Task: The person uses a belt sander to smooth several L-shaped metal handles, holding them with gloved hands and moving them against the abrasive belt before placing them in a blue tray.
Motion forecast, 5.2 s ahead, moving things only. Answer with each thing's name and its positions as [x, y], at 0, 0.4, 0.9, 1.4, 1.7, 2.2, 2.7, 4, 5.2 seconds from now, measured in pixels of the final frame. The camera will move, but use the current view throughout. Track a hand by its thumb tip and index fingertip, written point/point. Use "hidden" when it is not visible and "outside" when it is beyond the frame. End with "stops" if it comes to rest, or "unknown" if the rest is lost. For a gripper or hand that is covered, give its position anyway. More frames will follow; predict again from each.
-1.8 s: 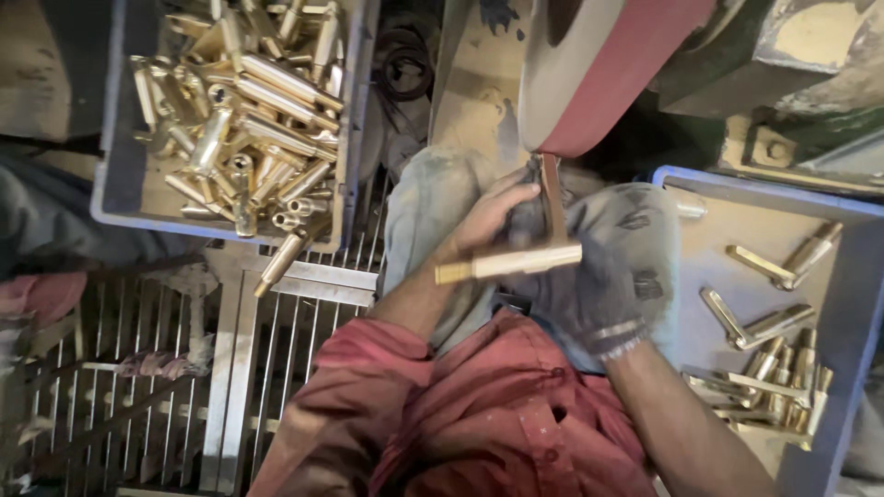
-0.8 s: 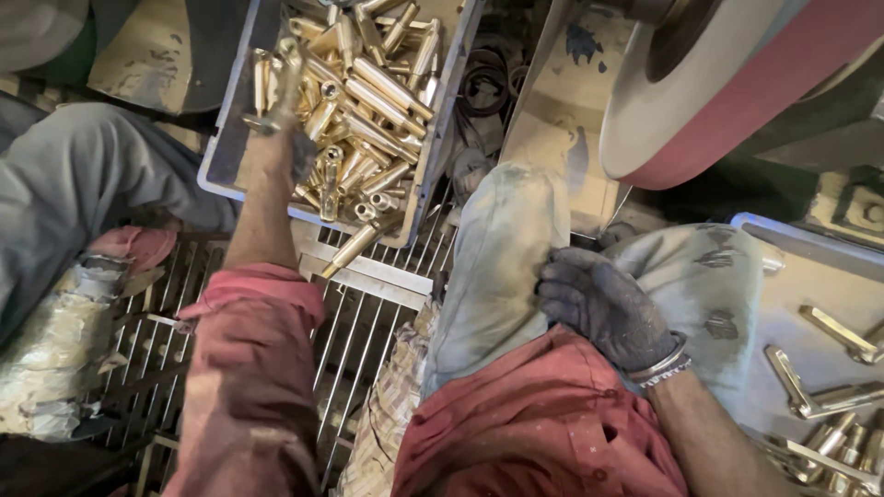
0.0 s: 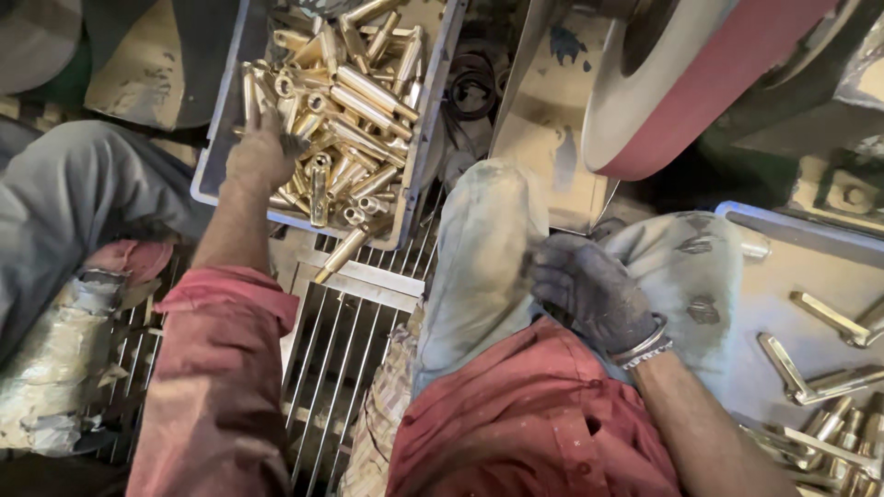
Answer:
L-shaped brass handle: [276, 99] hidden hidden hidden hidden [274, 137] stops
L-shaped brass handle: [826, 447] [826, 447] [826, 447] [838, 451] [787, 412] [720, 416] [649, 323] [604, 186] [611, 188]
dark grey rag: [287, 141] [317, 153] [380, 198] [458, 254] [445, 283] [401, 246] [557, 272] [541, 193] [533, 199]
left hand: [292, 159]/[267, 109] [330, 159]/[323, 139] [453, 279]/[457, 238] [473, 267]/[456, 242] [458, 305]/[444, 258] [415, 260]/[403, 226] [569, 286]/[575, 263] [547, 167]/[552, 177] [539, 167]/[544, 173]
right hand: [590, 252]/[551, 243] [648, 276]/[603, 252] [812, 406]/[822, 391] [794, 419]/[794, 416] outside/[875, 389] [774, 410]/[757, 383] [643, 344]/[658, 300] [619, 189]/[646, 140] [610, 206]/[629, 178]

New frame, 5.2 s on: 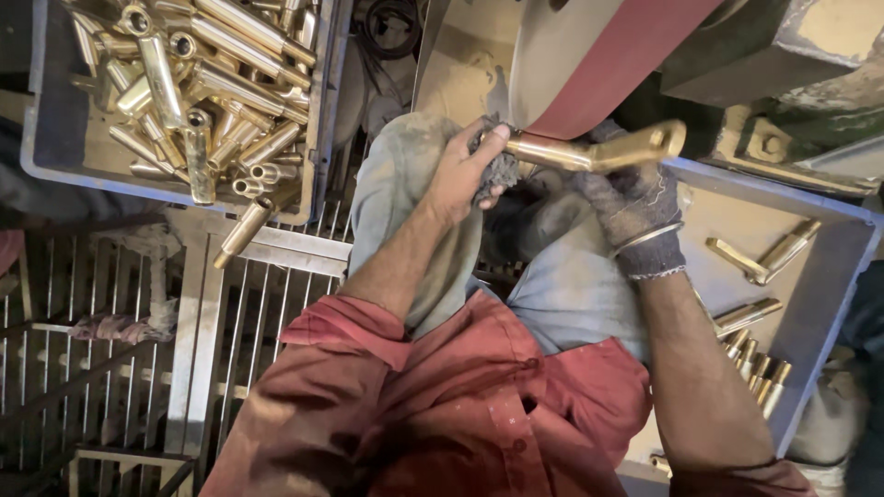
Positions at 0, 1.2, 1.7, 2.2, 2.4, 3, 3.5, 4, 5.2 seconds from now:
L-shaped brass handle: [580, 155] [568, 153] [546, 151] [566, 145] [556, 149] [536, 151] [553, 147] [557, 149] [556, 222]
dark grey rag: [496, 166] [488, 161] [490, 164] [484, 161] [482, 161] [484, 165] [485, 169] [478, 158] [513, 226]
left hand: [505, 128]/[510, 135] [493, 122]/[503, 125] [494, 121]/[501, 127] [488, 119]/[499, 126] [486, 120]/[494, 124] [486, 120]/[495, 125] [487, 118]/[500, 130] [482, 124]/[489, 120] [522, 247]/[531, 202]
right hand: [580, 177]/[601, 145] [576, 176]/[604, 146] [588, 138]/[594, 138] [580, 163]/[608, 143] [565, 172]/[602, 147] [581, 139]/[587, 138] [583, 157]/[605, 142] [565, 170]/[583, 141] [604, 208]/[596, 199]

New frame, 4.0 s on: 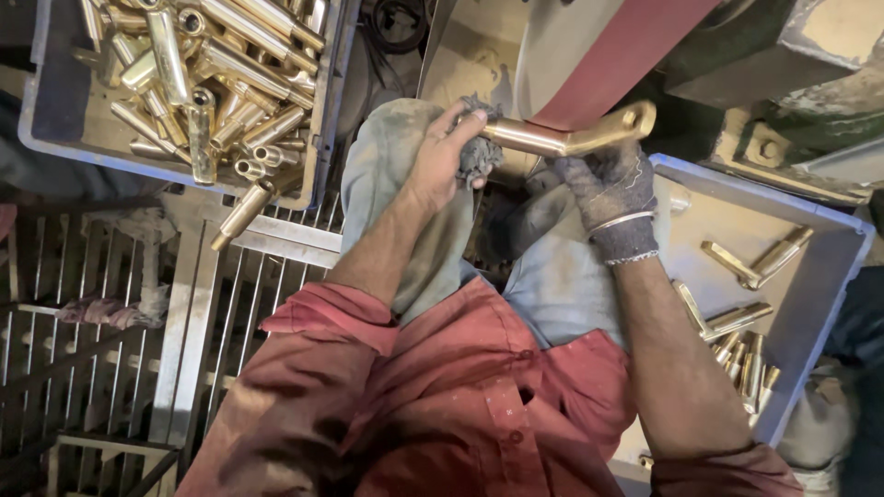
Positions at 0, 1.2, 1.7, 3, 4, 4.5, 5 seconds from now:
L-shaped brass handle: [555, 141] [552, 213] [560, 244] [517, 147] [546, 180] [558, 332] [536, 194]
dark grey rag: [477, 149] [510, 216] [512, 172] [498, 137] [522, 153] [566, 208] [523, 160]
left hand: [481, 114]/[488, 111] [518, 237]/[528, 193] [535, 185]/[540, 159] [501, 134]/[522, 139] [540, 148]/[550, 149] [577, 229]/[584, 174] [541, 154]/[547, 157]
right hand: [562, 161]/[581, 134] [600, 199]/[592, 191] [605, 212]/[550, 203] [561, 135]/[531, 123] [540, 195]/[529, 155] [626, 295]/[548, 261] [595, 191]/[548, 167]

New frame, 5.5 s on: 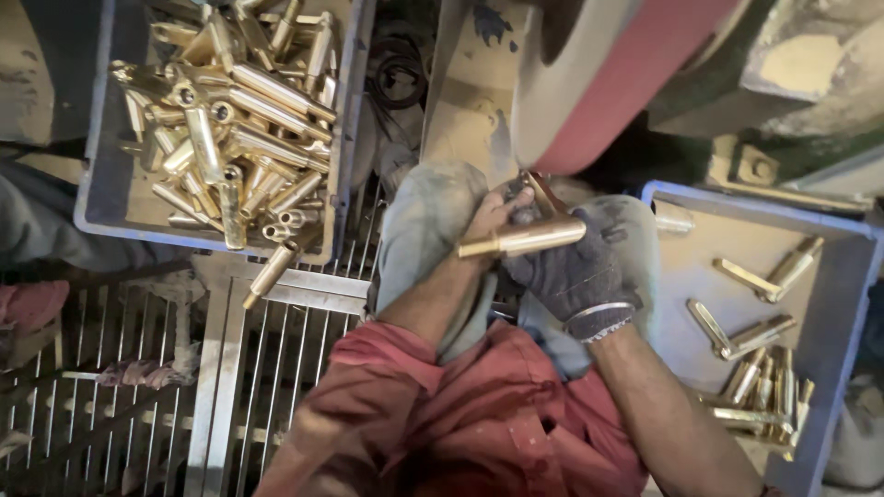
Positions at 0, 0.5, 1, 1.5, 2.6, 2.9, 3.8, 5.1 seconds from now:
L-shaped brass handle: [536, 235] [534, 338] [169, 60] [197, 144] stops
L-shaped brass handle: [743, 342] [743, 342] [743, 342] [743, 342] [723, 361] [702, 364] [559, 346] [587, 196]
dark grey rag: [517, 202] [500, 217] [162, 103] [257, 176] [452, 239] [479, 271] [483, 298] [510, 203]
left hand: [533, 191]/[543, 185] [529, 217]/[523, 201] [178, 80]/[152, 78] [276, 182]/[255, 165] [463, 248]/[454, 226] [513, 274]/[500, 240] [488, 302]/[501, 282] [515, 179]/[519, 186]
right hand: [583, 220]/[537, 204] [565, 271]/[514, 267] [551, 271]/[505, 272] [567, 263]/[523, 259] [694, 360]/[698, 349] [677, 362]/[685, 353] [632, 397]/[620, 352] [589, 208]/[603, 173]

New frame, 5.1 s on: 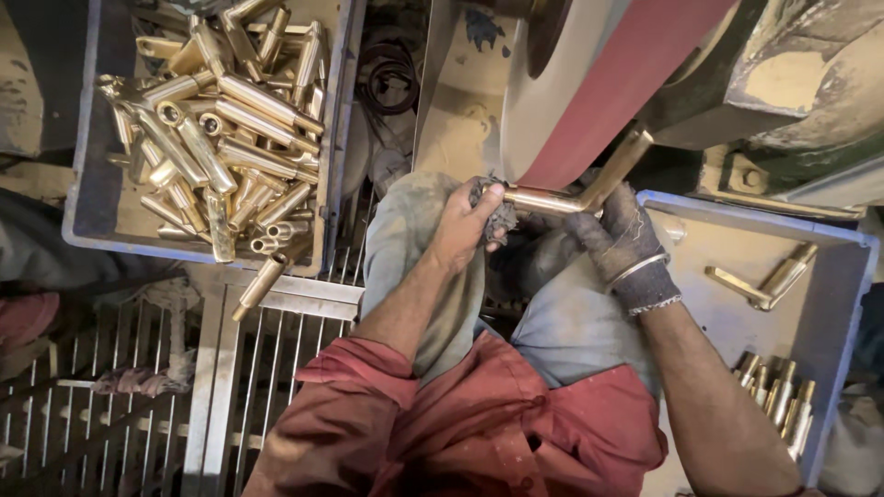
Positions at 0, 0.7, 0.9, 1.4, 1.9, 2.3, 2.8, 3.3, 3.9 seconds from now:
L-shaped brass handle: [573, 202] [542, 204] [543, 204] [570, 207] [552, 199] [534, 202] [545, 206] [526, 200] [527, 200]
dark grey rag: [495, 210] [490, 211] [489, 213] [488, 211] [481, 211] stops
left hand: [498, 186]/[503, 193] [493, 184]/[498, 193] [493, 183]/[500, 193] [491, 182]/[495, 188] [485, 180]/[487, 191] [482, 179]/[486, 189] [475, 179]/[479, 186] [470, 178]/[475, 177] [476, 181]/[482, 186]
right hand: [575, 215]/[588, 179] [580, 176]/[573, 217] [580, 178]/[571, 219] [565, 222]/[588, 188] [562, 212]/[582, 171] [574, 177]/[569, 191] [556, 222]/[581, 195] [563, 202]/[575, 184] [563, 185]/[565, 184]

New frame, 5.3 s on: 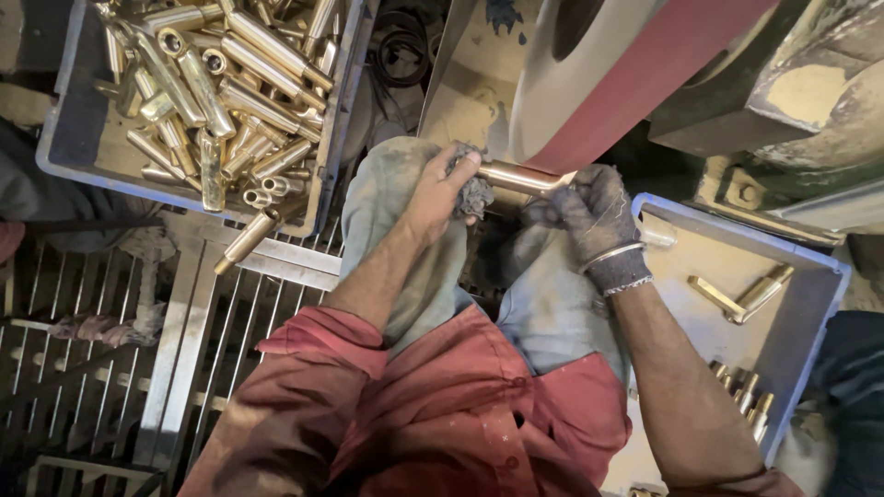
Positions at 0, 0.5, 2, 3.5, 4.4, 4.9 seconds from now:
L-shaped brass handle: [532, 179] [522, 181] [556, 186] [534, 243] [515, 194] [504, 195]
dark grey rag: [472, 192] [471, 193] [470, 189] [514, 207] [491, 181] hidden
left hand: [476, 154]/[480, 155] [474, 153]/[474, 148] [477, 159]/[483, 156] [528, 202]/[534, 199] [498, 181]/[515, 183] [498, 177]/[510, 181]
right hand: [561, 189]/[574, 180] [567, 171]/[555, 165] [561, 209]/[571, 190] [590, 237]/[540, 218] [568, 178]/[536, 169] [548, 184]/[520, 170]

